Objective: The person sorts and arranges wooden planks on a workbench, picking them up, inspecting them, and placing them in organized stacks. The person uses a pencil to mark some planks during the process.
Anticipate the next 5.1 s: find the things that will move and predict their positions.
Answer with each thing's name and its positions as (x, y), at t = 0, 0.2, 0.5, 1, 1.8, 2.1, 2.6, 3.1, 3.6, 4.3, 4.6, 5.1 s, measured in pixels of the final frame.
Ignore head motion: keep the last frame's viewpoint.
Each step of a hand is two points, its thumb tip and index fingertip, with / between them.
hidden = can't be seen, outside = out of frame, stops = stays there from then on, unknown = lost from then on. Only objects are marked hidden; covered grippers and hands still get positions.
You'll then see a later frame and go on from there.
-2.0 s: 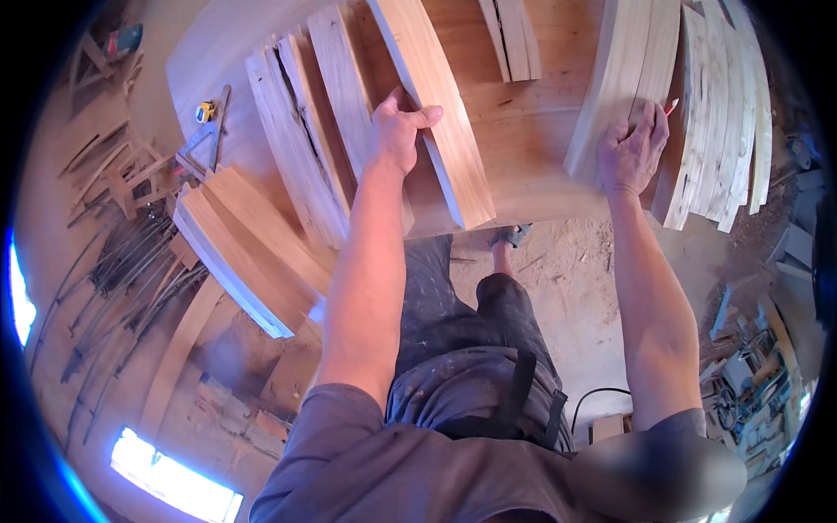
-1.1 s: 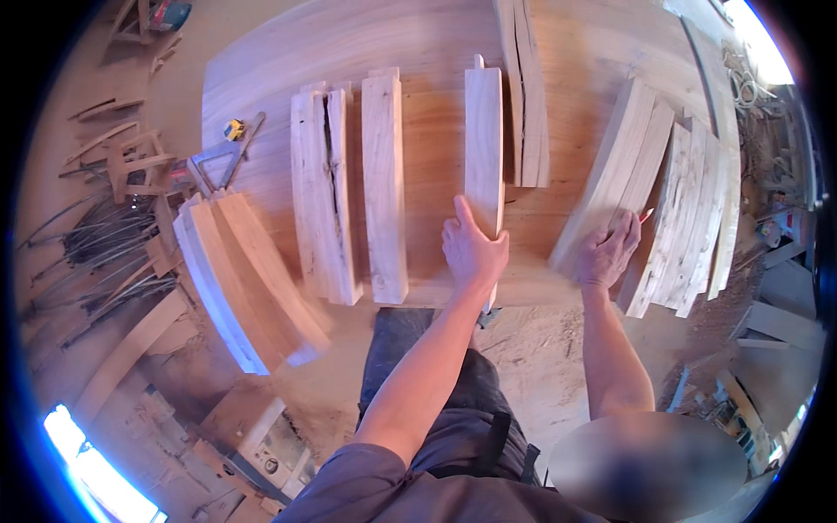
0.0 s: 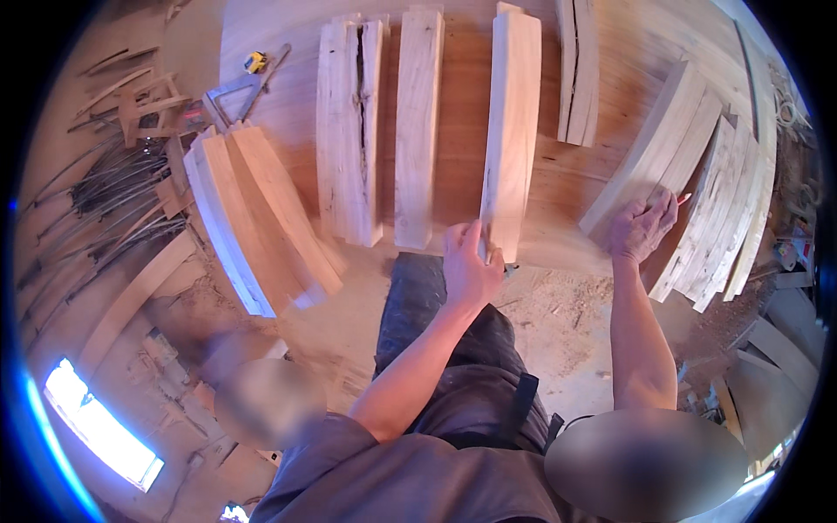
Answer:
wooden plank with tenon: (418, 124) (418, 124) (416, 123) (426, 133) (426, 136) (428, 135) (438, 127) (444, 127) (458, 132) stops
wide bundle of dark-split planks: (351, 131) (351, 131) (351, 131) (351, 131) (351, 131) (351, 131) (351, 131) (351, 131) (351, 131) (351, 131) (357, 119) (366, 123)
left hand: (495, 250)/(473, 217) (444, 198)/(407, 170) (427, 171)/(393, 142) (432, 179)/(427, 148) (432, 170)/(430, 144) (431, 168)/(419, 138) (462, 217)/(429, 199) (458, 223)/(406, 197) (412, 219)/(370, 202) (356, 152)/(325, 147) stops
right hand: (643, 204)/(669, 191) (642, 204)/(668, 190) (640, 205)/(667, 192) (642, 204)/(667, 190) (642, 202)/(669, 188) (643, 202)/(669, 189) (642, 202)/(668, 188) (644, 203)/(670, 189) (648, 202)/(672, 189) (647, 209)/(672, 197) (650, 215)/(670, 198) (658, 227)/(685, 203)

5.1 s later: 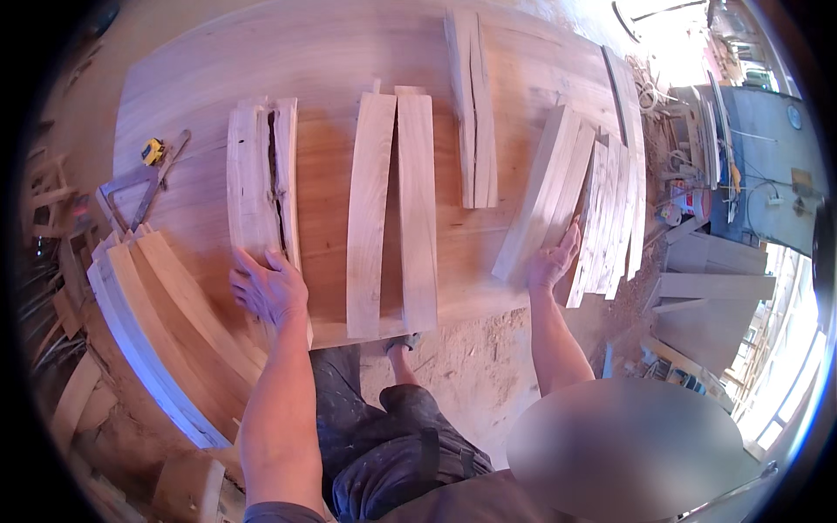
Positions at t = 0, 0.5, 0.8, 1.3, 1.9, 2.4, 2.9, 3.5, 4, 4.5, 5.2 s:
red pencil: (574, 225) (575, 236) (512, 246) (351, 271) (341, 276) (370, 338) (386, 318) (366, 329) (371, 327) (406, 330) (446, 412)
left hand: (269, 252)/(235, 250) (271, 253)/(236, 251) (269, 253)/(234, 252) (273, 254)/(238, 252) (273, 254)/(237, 253) (273, 248)/(236, 249) (272, 247)/(236, 249) (271, 247)/(233, 249) (273, 250)/(235, 250) (278, 249)/(241, 248) (291, 233)/(234, 232)
right hand: (556, 249)/(575, 222) (568, 250)/(580, 236) (459, 267)/(461, 255) (354, 298)/(383, 242) (346, 297)/(377, 240) (356, 346)/(385, 312) (357, 330)/(374, 316) (348, 338)/(379, 314) (356, 340)/(381, 319) (393, 341)/(401, 319) (439, 420)/(446, 405)

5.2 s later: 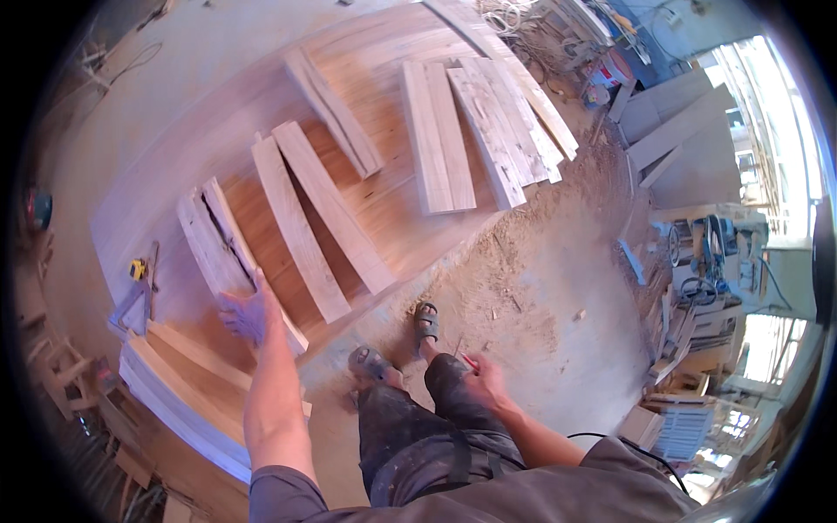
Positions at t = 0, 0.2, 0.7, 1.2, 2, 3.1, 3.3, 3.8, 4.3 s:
smooth curved wooden plank: (333, 207) (333, 207) (333, 207) (333, 207) (333, 207) (333, 207) (333, 207) (315, 203) (261, 182)
wooden plank with tenon: (296, 231) (296, 231) (296, 231) (296, 231) (296, 231) (296, 231) (296, 231) (289, 215) (243, 196)
wide bundle of dark-split planks: (233, 261) (230, 264) (248, 290) (401, 228) (427, 276) (481, 137) (480, 146) stops
red pencil: (471, 363) (489, 371) (505, 347) (488, 300) (448, 201) (508, 149) (462, 124) (468, 131) (472, 141)
left hand: (257, 275)/(218, 297) (259, 282)/(214, 297) (266, 303)/(216, 312) (433, 255)/(360, 256) (460, 306)/(399, 298) (488, 167)/(459, 132) (410, 190)/(371, 173) (343, 242)/(286, 243) (296, 183)/(254, 174)
right hand: (468, 374)/(468, 358) (486, 383)/(487, 369) (503, 356)/(501, 348) (539, 258)/(543, 235) (468, 206)/(452, 180) (508, 158)/(502, 148) (477, 133)/(469, 117) (477, 137)/(470, 123) (480, 144)/(473, 129)

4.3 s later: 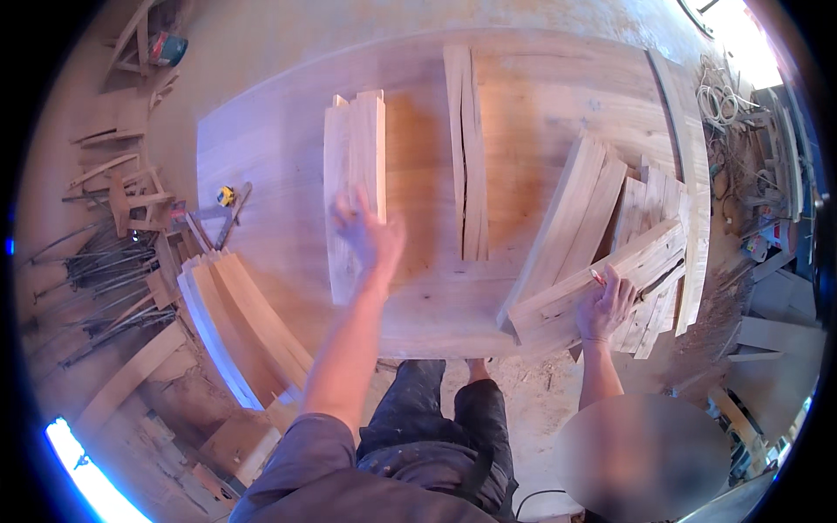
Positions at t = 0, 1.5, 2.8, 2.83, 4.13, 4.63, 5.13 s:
narrow cracked wooden plank: (467, 150) (418, 202) (363, 247) (364, 247) (387, 228) (379, 248) (309, 231)
red pencil: (598, 278) (503, 288) (418, 334) (418, 334) (443, 334) (439, 337) (373, 323)
left hand: (402, 212)/(360, 186) (422, 248)/(393, 222) (356, 292)/(358, 267) (357, 292)/(358, 266) (391, 285)/(389, 256) (377, 250)/(393, 240) (342, 251)/(341, 239)
right hand: (603, 288)/(608, 268) (491, 310)/(511, 278) (386, 351)/(401, 317) (388, 350)/(403, 317) (444, 335)/(406, 328) (430, 338)/(410, 324) (336, 327)/(360, 299)

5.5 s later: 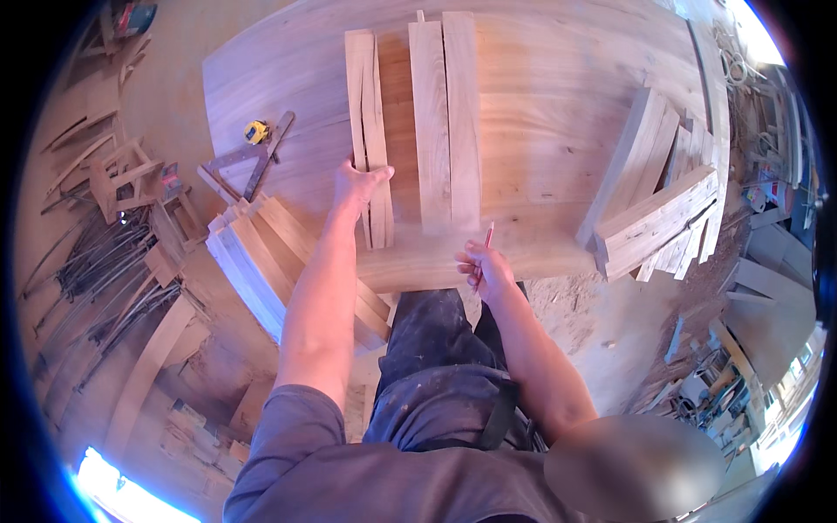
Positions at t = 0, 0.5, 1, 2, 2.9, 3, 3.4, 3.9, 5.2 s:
smooth curved wooden plank: (464, 120) (499, 77) (499, 81) (499, 81) (505, 100) (505, 103) (497, 100) (481, 104) (496, 127)
wooden plank with tenon: (432, 124) (432, 124) (425, 120) (422, 143) (417, 108) (418, 106) (412, 112) stops
red pencil: (487, 242) (563, 191) (545, 203) (518, 212) (548, 181) (550, 181) (531, 192) (527, 199) (546, 230)
left hand: (392, 170)/(364, 159) (448, 189)/(404, 160) (448, 197)/(435, 165) (443, 196)/(429, 189) (436, 137)/(390, 115) (436, 135)/(390, 115) (432, 138)/(385, 119) (428, 141)/(381, 123) (473, 142)/(425, 124)
right hand: (468, 246)/(466, 244) (532, 191)/(536, 191) (520, 210)/(526, 203) (493, 227)/(513, 214) (525, 203)/(516, 179) (525, 200)/(523, 178) (519, 206)/(542, 184) (507, 210)/(540, 187) (529, 230)/(561, 203)

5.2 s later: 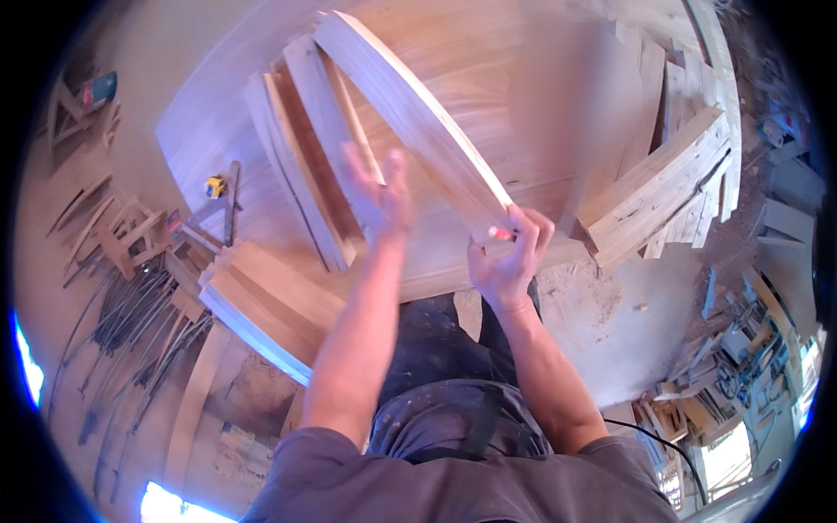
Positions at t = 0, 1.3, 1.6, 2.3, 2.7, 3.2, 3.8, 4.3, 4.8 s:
smooth curved wooden plank: (421, 124) (477, 124) stops
wooden plank with tenon: (332, 131) (332, 131) (346, 134) (372, 130) (350, 139) (337, 130) stops
narrow cracked wooden plank: (296, 173) (296, 173) (302, 162) (322, 167) (325, 157) (320, 152) stops
red pencil: (502, 234) (539, 228) (392, 188) (423, 177) (412, 192) (376, 128) (362, 143) (331, 136) (535, 146)
left hand: (397, 150)/(348, 142) (342, 201)/(294, 205) (334, 201)/(284, 188) (351, 201)/(326, 192) (372, 189)/(316, 190) (392, 182)/(330, 180) (400, 183)/(341, 182) (400, 184)/(342, 181) (394, 186)/(335, 183)
right hand: (485, 236)/(514, 200) (512, 234)/(513, 236) (385, 222)/(407, 174) (407, 207)/(410, 182) (406, 221)/(403, 185) (385, 148)/(378, 131) (401, 159)/(358, 141) (372, 141)/(335, 132) (543, 171)/(536, 140)

